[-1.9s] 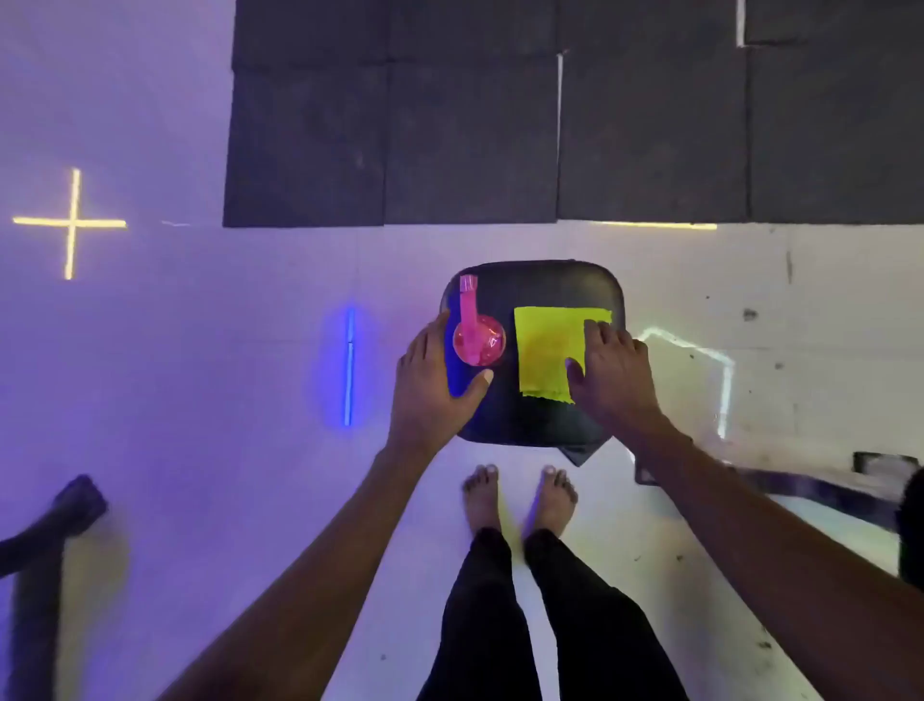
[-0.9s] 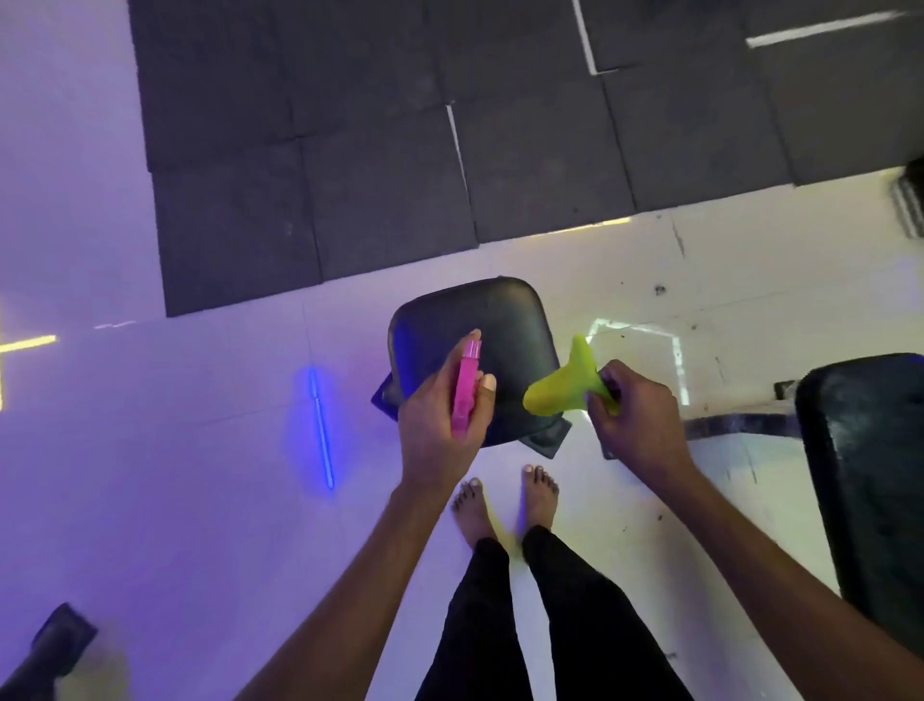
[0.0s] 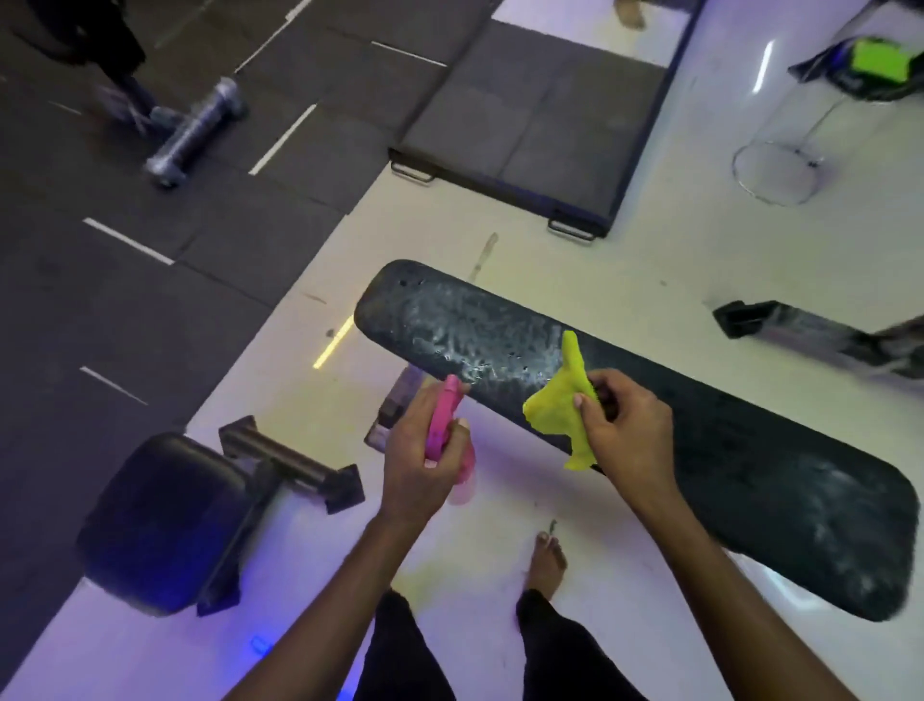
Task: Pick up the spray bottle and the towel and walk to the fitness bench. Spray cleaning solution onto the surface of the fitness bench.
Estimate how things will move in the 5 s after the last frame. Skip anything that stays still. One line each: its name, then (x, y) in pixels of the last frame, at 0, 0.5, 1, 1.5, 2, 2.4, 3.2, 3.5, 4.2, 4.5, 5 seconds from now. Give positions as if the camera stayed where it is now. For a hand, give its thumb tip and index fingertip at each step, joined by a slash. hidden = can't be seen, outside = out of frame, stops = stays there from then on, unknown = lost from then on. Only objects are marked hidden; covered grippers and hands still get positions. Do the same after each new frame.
pink spray bottle: (450, 434) (598, 422) (546, 419) (460, 414) (434, 413) (475, 436) (558, 453) (634, 416) (688, 384) (682, 398) (682, 398)
yellow-green towel: (564, 403) (724, 418) (656, 411) (649, 411) (649, 411) (649, 411) (681, 423) (721, 456) (731, 491) (693, 468) (549, 379)
left hand: (459, 418)/(457, 386) (621, 393)/(620, 384) (563, 390)/(565, 383) (463, 372)/(461, 374) (441, 367)/(445, 382) (495, 385)/(485, 399) (609, 413)/(595, 425) (692, 378)/(672, 393) (737, 396)/(727, 345) (647, 412)/(643, 383) (525, 375)/(523, 373)
right hand: (579, 400)/(579, 385) (729, 427)/(731, 420) (604, 437)/(639, 418) (500, 379)/(526, 348) (500, 379)/(527, 348) (525, 396)/(550, 363) (672, 438)/(672, 434) (728, 467)/(729, 460) (738, 507)/(737, 500) (699, 486)/(695, 475) (572, 395)/(567, 383)

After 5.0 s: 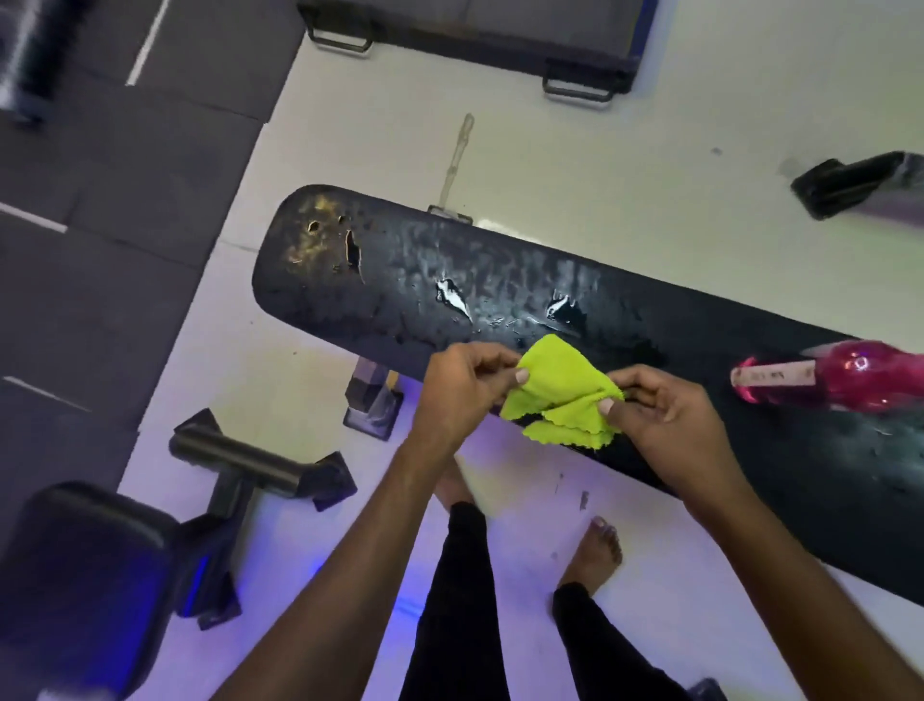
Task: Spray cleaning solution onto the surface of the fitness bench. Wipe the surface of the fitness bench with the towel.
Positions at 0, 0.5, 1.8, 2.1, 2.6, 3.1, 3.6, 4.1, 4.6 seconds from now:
yellow-green towel: (560, 393) (331, 278) (301, 251) (291, 259) (286, 258) (283, 259) (282, 254) (287, 247) (297, 246)
left hand: (517, 374)/(516, 368) (328, 272)/(347, 264) (346, 243)/(335, 205) (322, 245)/(298, 213) (310, 237)/(290, 205) (311, 221)/(285, 198) (322, 232)/(307, 196) (337, 224)/(323, 187) (345, 230)/(335, 190)
right hand: (604, 408)/(593, 392) (420, 275)/(375, 243) (384, 287)/(404, 236) stops

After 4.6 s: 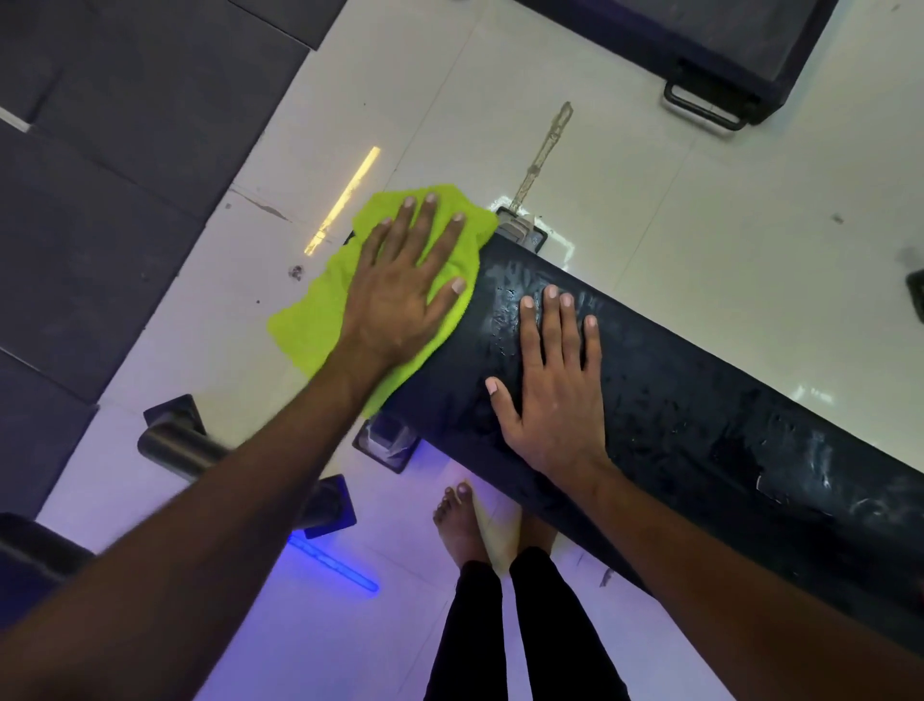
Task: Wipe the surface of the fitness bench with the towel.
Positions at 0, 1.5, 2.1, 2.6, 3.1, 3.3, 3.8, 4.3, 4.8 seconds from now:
yellow-green towel: (390, 293) (462, 370) (543, 401) (577, 434) (616, 450) (631, 411) (672, 440) (668, 467) (635, 498)
left hand: (454, 274)/(449, 214) (508, 362)/(488, 305) (608, 393)/(587, 331) (635, 423)/(604, 361) (685, 446)/(652, 381) (706, 395)/(707, 329) (755, 438)/(767, 373) (717, 477)/(722, 414) (674, 496)/(663, 438)
right hand: (495, 370)/(537, 301) (592, 421)/(647, 358) (654, 464)/(717, 404) (679, 489)/(744, 432) (719, 522)/(794, 476) (720, 520)/(798, 477) (754, 551)/(843, 520) (758, 552)/(845, 521) (753, 582)/(831, 541)

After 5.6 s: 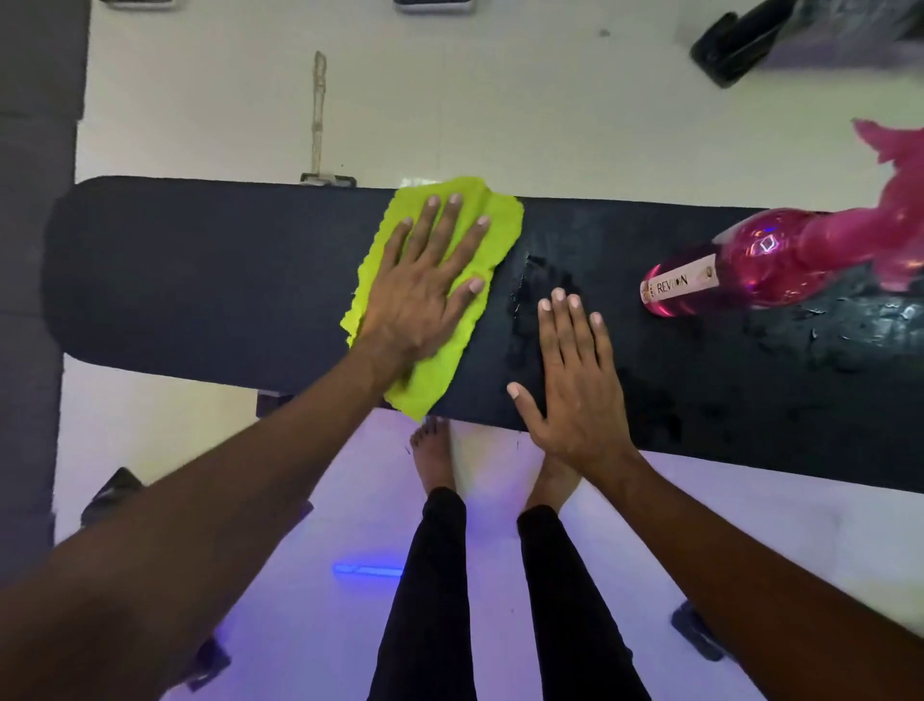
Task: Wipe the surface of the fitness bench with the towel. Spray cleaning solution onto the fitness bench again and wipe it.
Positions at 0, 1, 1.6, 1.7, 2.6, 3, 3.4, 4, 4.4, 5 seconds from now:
pink spray bottle: (787, 257) (787, 257) (787, 257) (787, 257) (787, 257) (787, 257) (787, 257) (787, 257) (787, 257) (813, 244)
yellow-green towel: (430, 292) (500, 285) (533, 335) (558, 332) (571, 363) (570, 348) (554, 319) (565, 331) stops
left hand: (473, 274)/(473, 218) (547, 263)/(547, 206) (586, 329)/(556, 273) (618, 332)/(593, 272) (629, 379)/(600, 320) (626, 347)/(609, 288) (614, 296)/(597, 238) (627, 318)/(615, 260) (799, 311)/(724, 180) outside
right hand: (517, 374)/(554, 303) (650, 403)/(716, 356) (662, 404)/(720, 342) (662, 404)/(721, 342) (665, 398)/(713, 344) (662, 396)/(715, 343) (660, 397)/(715, 343) (667, 408)/(720, 345) (749, 423)/(788, 358) (862, 408)/outside

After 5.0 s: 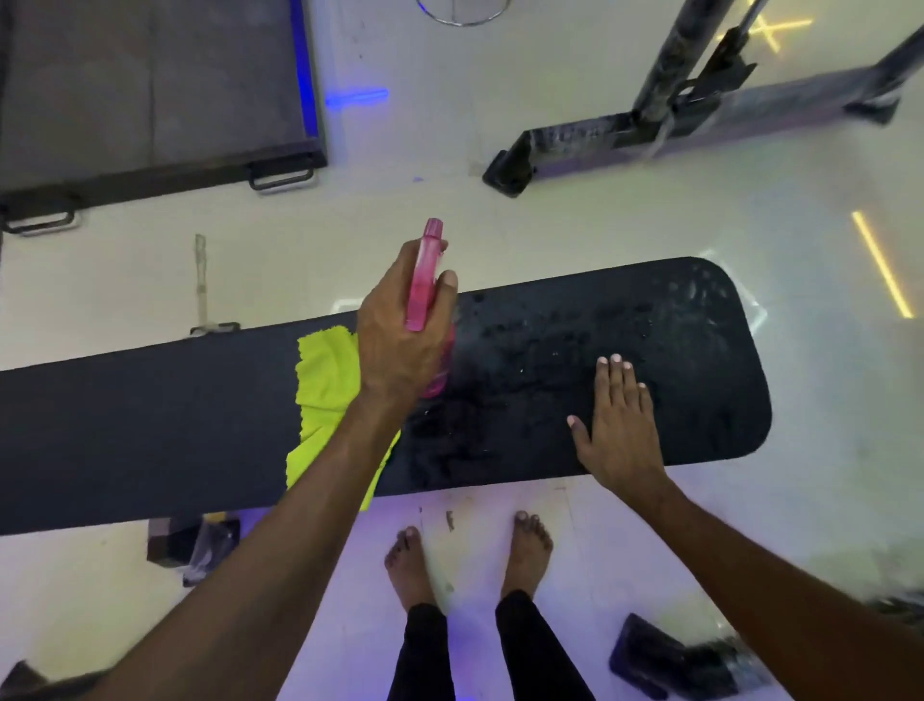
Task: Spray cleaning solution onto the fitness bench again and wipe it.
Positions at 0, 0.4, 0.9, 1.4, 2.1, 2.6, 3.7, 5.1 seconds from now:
pink spray bottle: (430, 318) (547, 416) (533, 459) (427, 462) (302, 494) (189, 382) (218, 424) (218, 424)
yellow-green towel: (336, 412) (336, 412) (336, 412) (336, 412) (336, 412) (336, 412) (355, 407) (687, 351)
left hand: (442, 273)/(439, 256) (614, 335)/(611, 336) (637, 396)/(612, 407) (489, 370)/(472, 404) (293, 417)/(311, 427) (83, 341)/(122, 339) (317, 453)/(314, 440) (575, 334)/(575, 290)
right hand: (573, 413)/(609, 362) (663, 411)/(716, 376) (666, 424)/(730, 403) (543, 441)/(602, 400) (438, 451)/(479, 406) (325, 476)/(347, 415) (386, 453)/(395, 460) (685, 402)/(688, 382)

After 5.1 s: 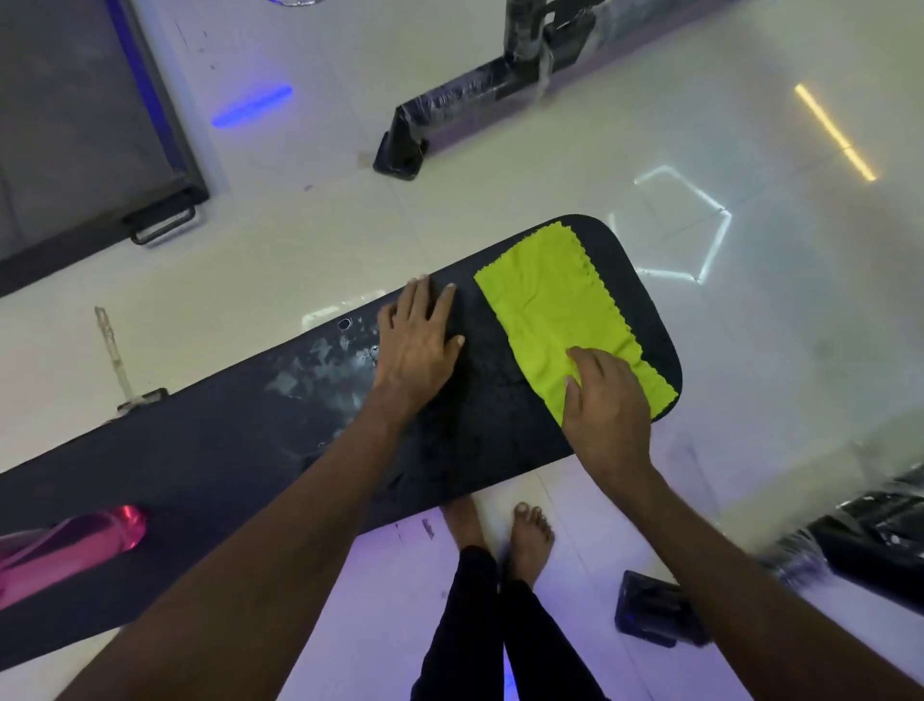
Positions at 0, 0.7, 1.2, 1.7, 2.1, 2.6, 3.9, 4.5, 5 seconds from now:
yellow-green towel: (573, 324) (604, 334) (620, 367) (625, 322) (599, 338) (566, 322) (519, 362) (524, 366) (445, 368)
left hand: (455, 335)/(444, 287) (454, 341)/(439, 290) (455, 340)/(439, 289) (454, 339)/(439, 291) (456, 339)/(438, 289) (455, 337)/(440, 289) (395, 390)/(360, 351) (394, 390)/(360, 351) (323, 445)/(295, 405)
right hand: (578, 382)/(579, 359) (552, 279)/(598, 244) (589, 342)/(629, 305) (589, 296)/(606, 247) (534, 327)/(546, 276) (501, 313)/(536, 263) (467, 356)/(473, 303) (475, 360)/(474, 308) (377, 386)/(369, 331)

